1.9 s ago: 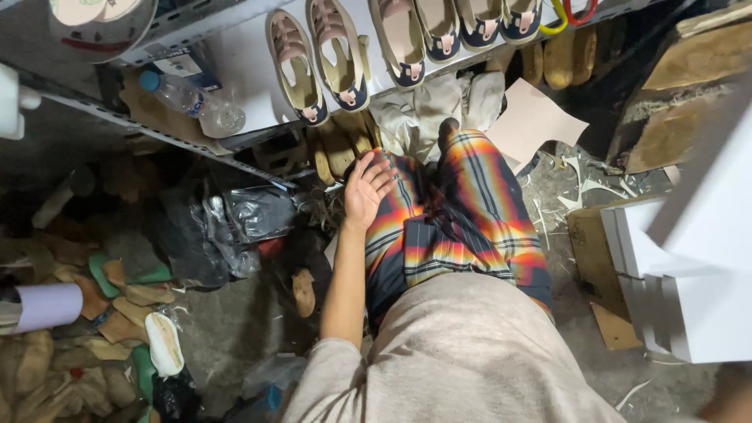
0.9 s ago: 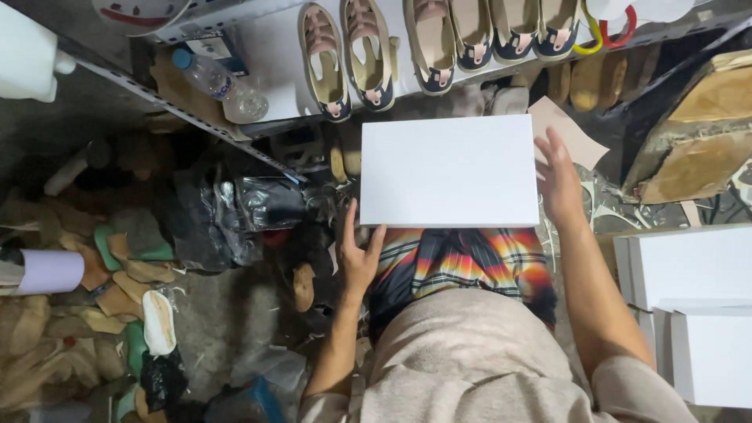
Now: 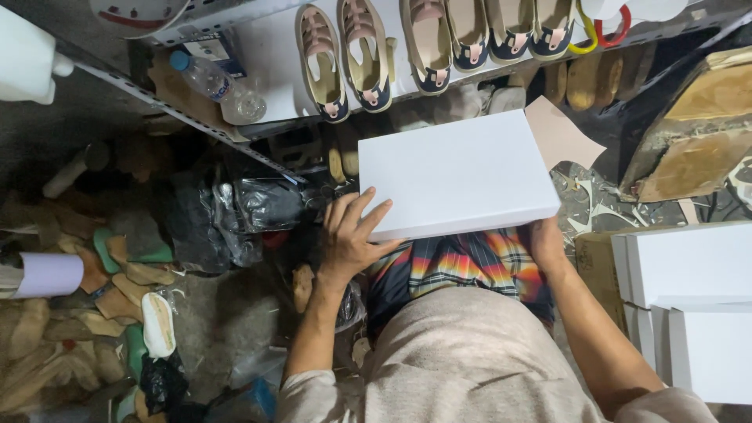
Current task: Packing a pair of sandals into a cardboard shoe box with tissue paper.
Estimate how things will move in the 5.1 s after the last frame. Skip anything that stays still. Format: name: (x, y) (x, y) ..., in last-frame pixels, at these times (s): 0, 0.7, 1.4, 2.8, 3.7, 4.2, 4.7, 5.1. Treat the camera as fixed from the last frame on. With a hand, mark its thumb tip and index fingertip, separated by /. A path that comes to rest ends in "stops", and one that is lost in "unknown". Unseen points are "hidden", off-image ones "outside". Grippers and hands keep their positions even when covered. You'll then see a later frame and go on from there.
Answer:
white cardboard shoe box: (456, 174) (443, 149) (447, 143) (448, 137) (444, 130) (454, 128) stops
left hand: (404, 235)/(389, 204) (334, 79)/(333, 82) (356, 79)/(360, 94) (454, 230)/(448, 204) (425, 193)/(425, 172) (474, 52)/(482, 36) outside outside
right hand: (536, 208)/(538, 206) (537, 212)/(531, 179) (546, 213)/(536, 183) (569, 96)/(569, 100) outside outside outside outside

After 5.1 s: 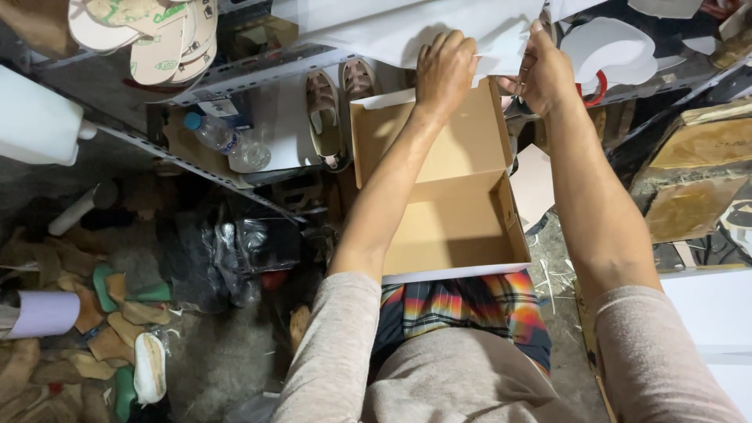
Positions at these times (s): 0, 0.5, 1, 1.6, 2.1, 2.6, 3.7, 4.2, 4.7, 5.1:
white tissue paper sheet: (423, 26) (430, 21) (466, 23) (406, 23) (298, 105) (336, 108) (405, 108) (409, 103) (436, 160) (436, 149)
left hand: (475, 57)/(469, 54) (478, 59)/(473, 54) (443, 16)/(442, 22) (330, 49)/(327, 41) (228, 95)/(224, 73) (307, 22)/(307, 34) (364, 2)/(346, 28) (327, 52)/(325, 63) (384, 224)/(391, 222) (383, 220)/(386, 223)
right hand: (536, 23)/(511, 42) (513, 55)/(521, 43) (494, 43)/(493, 43) outside/(508, 2) (548, 20)/(546, 15) (490, 76)/(484, 68) (504, 48)/(502, 27) unknown

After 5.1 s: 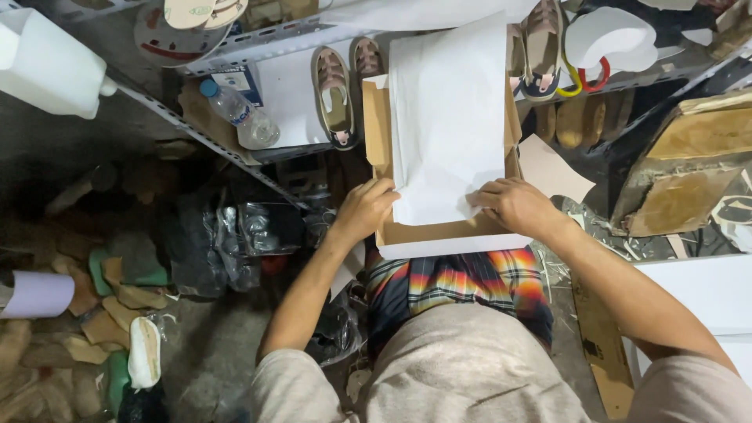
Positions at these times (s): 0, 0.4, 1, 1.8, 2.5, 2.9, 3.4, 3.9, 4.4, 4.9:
white tissue paper sheet: (448, 127) (447, 141) (448, 143) (458, 144) (453, 155) (452, 156) (454, 145) (459, 143) stops
left hand: (392, 198)/(395, 201) (402, 208)/(400, 210) (408, 216)/(408, 217) (428, 239)/(429, 223) (370, 153)/(352, 142) (375, 147)/(367, 140) (370, 151)/(367, 145) (371, 151)/(367, 145) (379, 155)/(360, 136) (427, 219)/(427, 208)
right hand: (483, 209)/(477, 204) (476, 224)/(481, 217) (464, 223)/(469, 218) (462, 244)/(457, 228) (449, 255)/(439, 240) (452, 211)/(443, 188) (445, 183)/(454, 147) (438, 192)/(438, 155) (432, 248)/(423, 224) (463, 217)/(468, 211)

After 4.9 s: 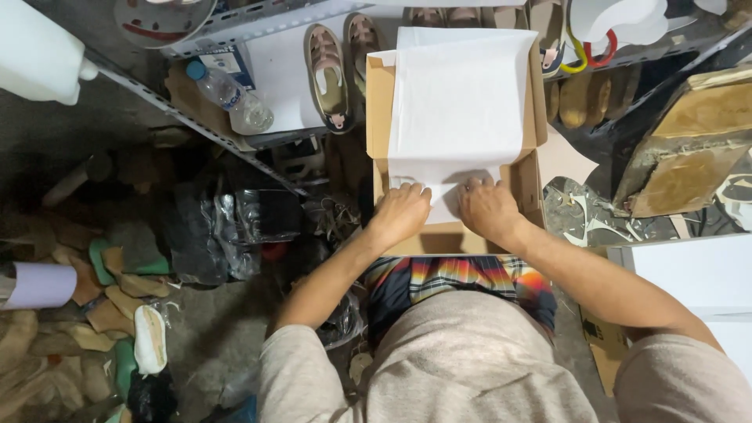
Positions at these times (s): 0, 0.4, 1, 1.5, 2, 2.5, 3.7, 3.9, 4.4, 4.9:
white tissue paper sheet: (458, 123) (459, 125) (457, 128) (461, 129) (453, 126) (445, 129) (444, 128) (444, 128) (443, 127) (429, 136)
left hand: (426, 207)/(426, 195) (429, 210)/(421, 183) (410, 159)/(409, 153) (365, 125)/(370, 118) (364, 135)/(368, 130) (399, 137)/(364, 119) (394, 140)/(361, 125) (396, 137)/(363, 120) (393, 137)/(358, 126) (378, 136)/(358, 129)
right hand: (462, 204)/(468, 198) (456, 204)/(457, 193) (447, 202)/(444, 185) (435, 181)/(433, 142) (415, 178)/(414, 139) (417, 174)/(413, 137) (423, 216)/(415, 189) (421, 192)/(417, 169) (416, 217)/(410, 198) (509, 182)/(509, 164)

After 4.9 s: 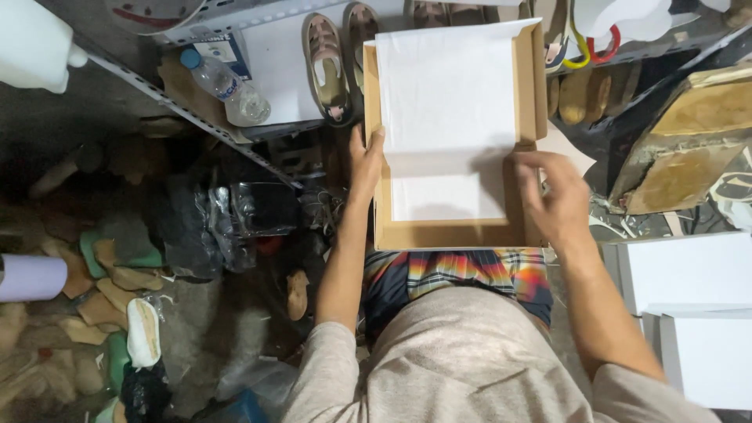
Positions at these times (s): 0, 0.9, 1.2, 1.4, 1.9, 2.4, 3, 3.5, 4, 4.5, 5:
pink strappy sandal: (327, 69) (327, 69) (327, 69) (327, 69) (323, 67) (312, 111) (428, 64) (471, 92) (470, 130) (470, 152) (464, 203)
left hand: (382, 128)/(360, 120) (368, 120)/(362, 120) (340, 125)/(342, 126) (324, 121)/(324, 120) (330, 93)/(339, 110) (310, 155)/(312, 152) (421, 158)/(389, 129) (384, 95)/(376, 77) (381, 107)/(388, 95) (389, 142)/(392, 133) (424, 213)/(425, 183)
right hand: (516, 176)/(516, 158) (528, 180)/(531, 170) (530, 176)/(536, 167) (537, 175)/(537, 171) (555, 173)/(555, 165) (553, 173)/(550, 161) (431, 134)/(456, 80) (515, 126)/(495, 85) (516, 125)/(490, 104) (512, 135)/(486, 125) (485, 177)/(462, 179)

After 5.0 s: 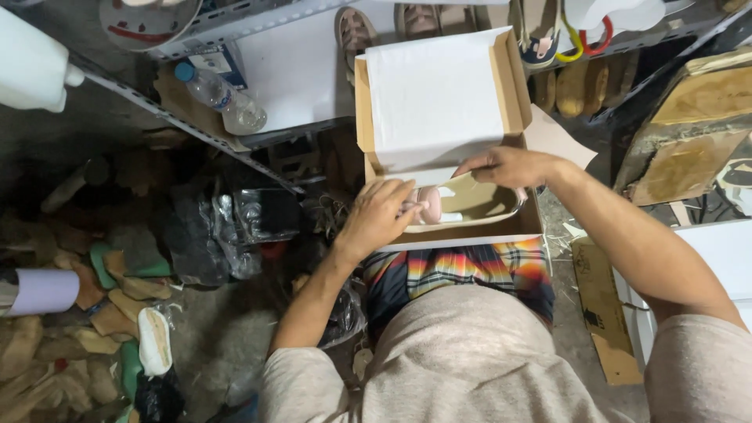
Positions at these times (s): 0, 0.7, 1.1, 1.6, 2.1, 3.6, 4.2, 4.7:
pink strappy sandal: (456, 202) (457, 219) (454, 222) stops
pink strappy sandal: (355, 35) (355, 35) (355, 35) (355, 35) (355, 35) (420, 84) (451, 163) (437, 132)
left hand: (417, 213)/(417, 183) (411, 241)/(417, 200) (405, 247)/(411, 206) (409, 214)/(416, 180) (343, 68)/(341, 70) (410, 160)/(412, 149) (357, 157)/(370, 118) (346, 136)/(369, 136)
right hand: (476, 175)/(454, 178) (478, 214)/(484, 209) (496, 206)/(508, 210) (506, 185)/(501, 171) (532, 194)/(535, 178) (431, 181)/(460, 122) (519, 134)/(489, 124) (513, 120)/(495, 107)

